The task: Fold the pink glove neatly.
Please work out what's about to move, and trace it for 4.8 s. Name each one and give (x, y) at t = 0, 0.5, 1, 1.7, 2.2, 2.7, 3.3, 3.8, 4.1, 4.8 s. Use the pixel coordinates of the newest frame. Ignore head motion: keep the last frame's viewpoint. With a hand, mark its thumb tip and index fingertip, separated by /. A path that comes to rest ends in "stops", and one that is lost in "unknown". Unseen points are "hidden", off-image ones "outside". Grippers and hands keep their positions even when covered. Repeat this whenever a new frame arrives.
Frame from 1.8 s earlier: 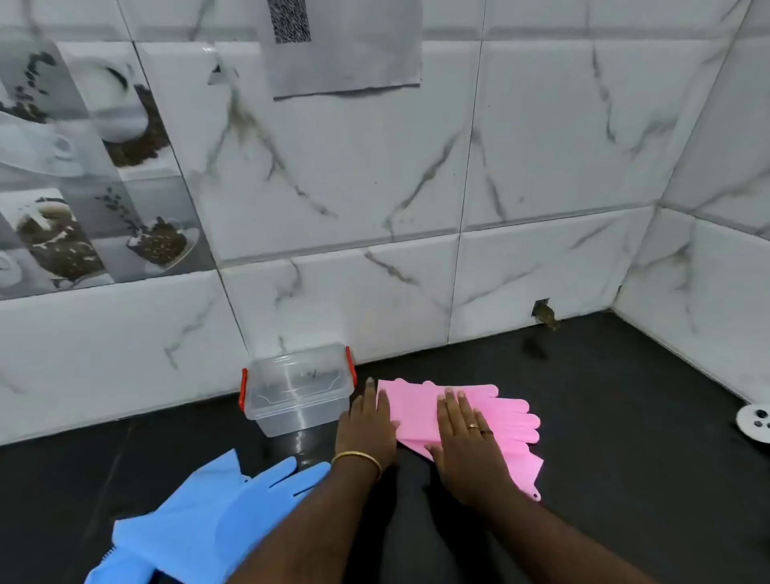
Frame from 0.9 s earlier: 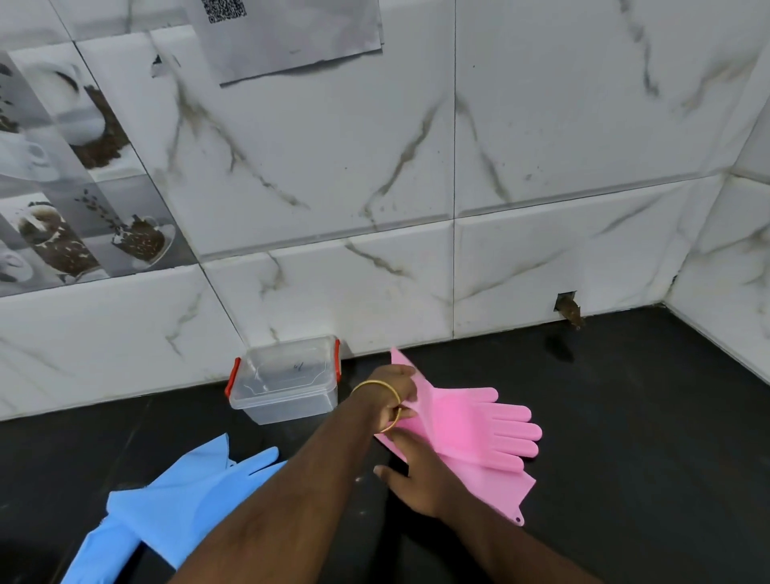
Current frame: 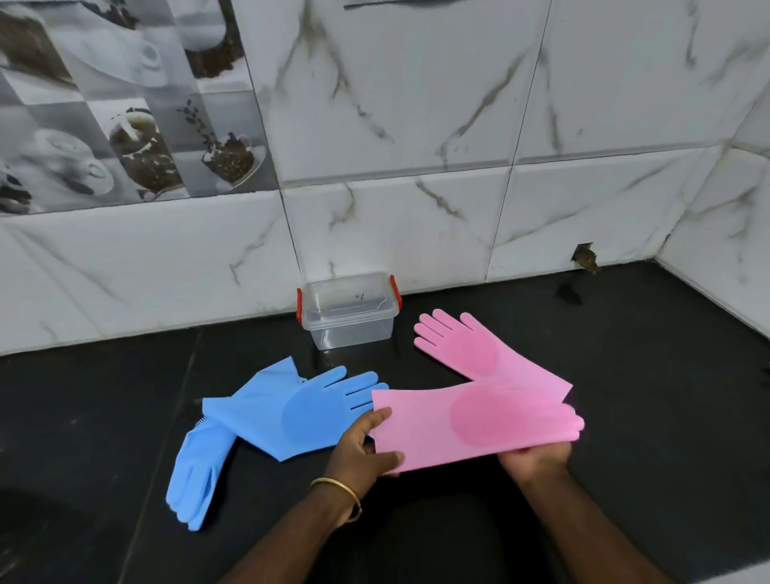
pink rubber glove: (476, 420) (446, 440) (444, 439) (449, 452) (449, 452) (449, 452) (449, 452) (449, 452) (449, 452) hidden
pink rubber glove: (491, 356) (491, 356) (494, 362) (494, 323) (497, 308) (495, 315) (449, 371) (438, 433) (445, 439) (443, 440)
left hand: (404, 456)/(391, 408) (380, 477)/(366, 427) (396, 475)/(364, 438) (558, 354)/(546, 334) (500, 270)/(493, 259) (483, 231)/(489, 219) (354, 372)/(354, 340) (367, 456)/(360, 416) (373, 475)/(360, 425) (374, 478)/(356, 427)
right hand: (466, 353)/(455, 342) (548, 402)/(547, 404) (528, 385)/(554, 386) (519, 311)/(517, 309) (539, 280)/(526, 287) (397, 309)/(397, 286) (513, 375)/(499, 367) (511, 391)/(493, 379) (525, 398)/(504, 383) (514, 394)/(511, 383)

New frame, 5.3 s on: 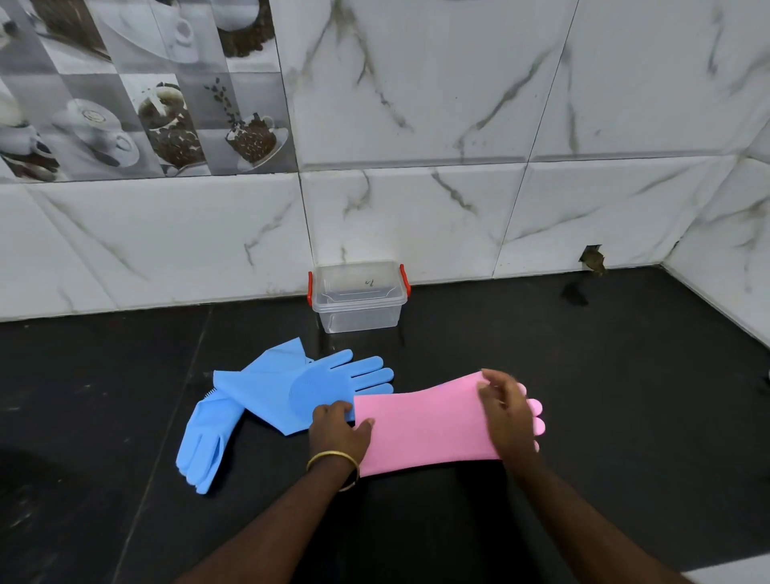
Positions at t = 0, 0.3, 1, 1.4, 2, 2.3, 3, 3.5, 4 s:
pink rubber glove: hidden hidden (490, 435) (479, 442) (472, 421) (476, 417) (510, 338) (489, 379) (503, 286)
pink rubber glove: (443, 424) (460, 423) (533, 399) hidden hidden hidden hidden hidden hidden
left hand: (370, 418)/(350, 406) (369, 412)/(356, 406) (476, 384)/(459, 354) (495, 405)/(463, 375) (457, 416)/(418, 406) (473, 413)/(451, 401) (500, 351)/(511, 348) (460, 376)/(463, 419) (485, 308)/(470, 287)
right hand: (481, 387)/(480, 373) (403, 391)/(414, 373) (493, 355)/(469, 358) (479, 426)/(485, 374) (503, 418)/(489, 376) (510, 421)/(496, 397) (512, 312)/(491, 342) (508, 376)/(501, 371) (538, 307)/(533, 285)

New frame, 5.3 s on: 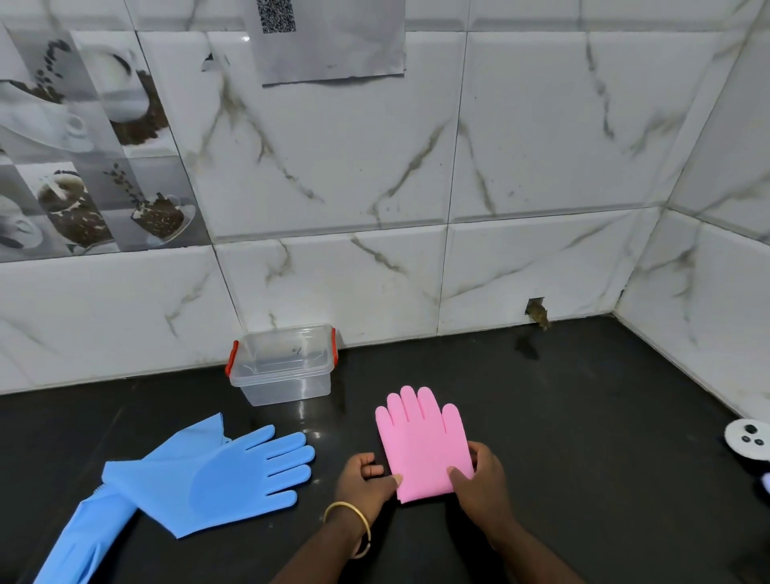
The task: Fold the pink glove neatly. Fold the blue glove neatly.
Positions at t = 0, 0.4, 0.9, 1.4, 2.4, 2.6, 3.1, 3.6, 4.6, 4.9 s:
blue rubber glove: (211, 482) (211, 482) (211, 482) (188, 490) (186, 516) (156, 524) (58, 555) stops
blue rubber glove: (111, 506) (111, 506) (111, 506) (111, 506) (111, 506) (111, 506) (142, 474) (129, 435) (166, 374) (220, 405)
left hand: (399, 481)/(377, 461) (350, 479)/(339, 462) (244, 485)/(240, 474) (98, 503)/(119, 464) (168, 527)/(167, 488) (165, 510)/(164, 478) (141, 454)/(146, 457) (109, 384)/(115, 390) (110, 395)/(85, 369) (133, 442)/(131, 407)
right hand: (452, 472)/(461, 450) (446, 471)/(483, 454) (307, 471)/(340, 441) (271, 477)/(278, 478) (350, 484)/(363, 464) (299, 525)/(304, 489) (292, 544)/(295, 519) (148, 524)/(169, 489) (181, 390)/(181, 367) (278, 409)/(297, 415)

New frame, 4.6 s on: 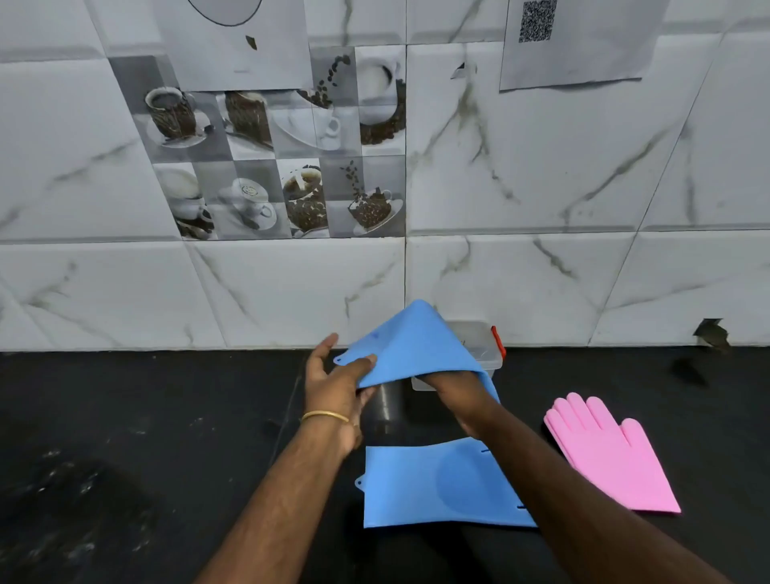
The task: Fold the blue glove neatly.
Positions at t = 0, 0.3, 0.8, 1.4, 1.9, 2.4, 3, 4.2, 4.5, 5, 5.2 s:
blue rubber glove: (448, 484) (448, 484) (448, 484) (448, 484) (448, 484) (448, 484) (448, 484) (433, 477) (429, 475) (505, 493) (507, 491)
blue rubber glove: (419, 349) (442, 387) (452, 437) (450, 469) (491, 482) (497, 484) (493, 481) (444, 470) (483, 462) (566, 450) (567, 448)
left hand: (374, 361)/(345, 336) (380, 405)/(367, 374) (398, 456)/(385, 413) (393, 500)/(382, 453) (395, 501)/(383, 460) (394, 500)/(380, 459) (391, 488)/(375, 461) (389, 459)/(379, 442) (436, 441)/(424, 411) (494, 458)/(467, 419) (512, 462)/(473, 423)
right hand: (418, 365)/(418, 345) (479, 396)/(487, 404) (560, 402)/(515, 402) (529, 471)/(529, 452) (535, 497)/(542, 474) (534, 499)/(550, 464) (535, 496)/(558, 469) (424, 466)/(426, 434) (417, 507)/(447, 439) (499, 473)/(505, 441) (508, 480)/(507, 455)

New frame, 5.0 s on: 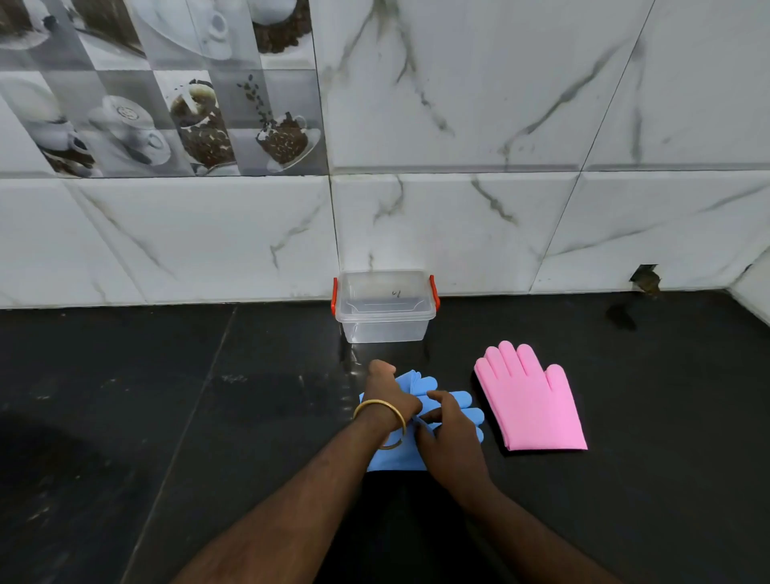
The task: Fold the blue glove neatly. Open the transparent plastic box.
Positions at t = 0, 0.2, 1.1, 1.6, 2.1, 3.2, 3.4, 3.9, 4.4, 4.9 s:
blue rubber glove: (403, 448) (404, 445) (433, 407) (385, 387) (303, 342) (279, 397) stops
transparent plastic box with red latches: (385, 306) (385, 306) (385, 306) (385, 306) (385, 306) (385, 306) (385, 306) (387, 304) (391, 319) (396, 356)
left hand: (415, 409)/(392, 371) (432, 411)/(399, 374) (419, 393)/(412, 374) (354, 396)/(350, 385) (249, 351)/(250, 338) (306, 358)/(273, 338) (356, 334)/(328, 308) (378, 293)/(344, 270) (385, 313)/(352, 290) (389, 358)/(353, 329)
right hand: (416, 423)/(426, 392) (426, 429)/(428, 405) (428, 361)/(421, 394) (377, 386)/(370, 383) (301, 349)/(297, 333) (372, 379)/(378, 372) (402, 336)/(411, 321) (393, 286)/(424, 261) (400, 308)/(425, 280) (407, 355)/(430, 324)

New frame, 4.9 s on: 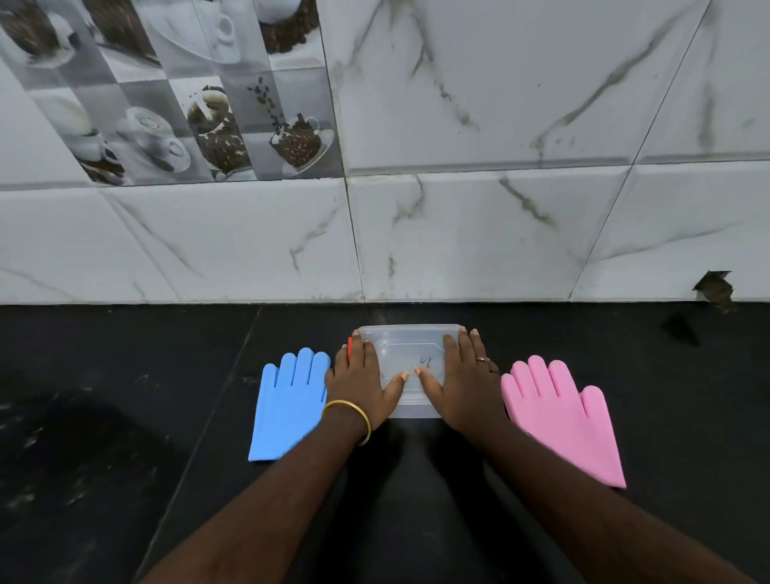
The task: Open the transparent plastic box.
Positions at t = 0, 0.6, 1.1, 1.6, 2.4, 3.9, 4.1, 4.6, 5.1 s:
transparent plastic box with red latches: (411, 368) (407, 403) stops
left hand: (402, 372)/(367, 338) (396, 407)/(359, 364) (355, 378)/(352, 374) (347, 377)/(341, 388) (331, 386)/(339, 416) (461, 451)/(441, 351) (457, 437)/(433, 339) (332, 407)/(343, 410) (349, 406)/(357, 409)
right hand: (422, 369)/(449, 336) (418, 403)/(445, 359) (354, 431)/(384, 347) (349, 442)/(369, 358) (349, 446)/(366, 360) (463, 407)/(475, 406) (466, 410)/(471, 421) (357, 457)/(340, 357) (359, 459)/(336, 389)

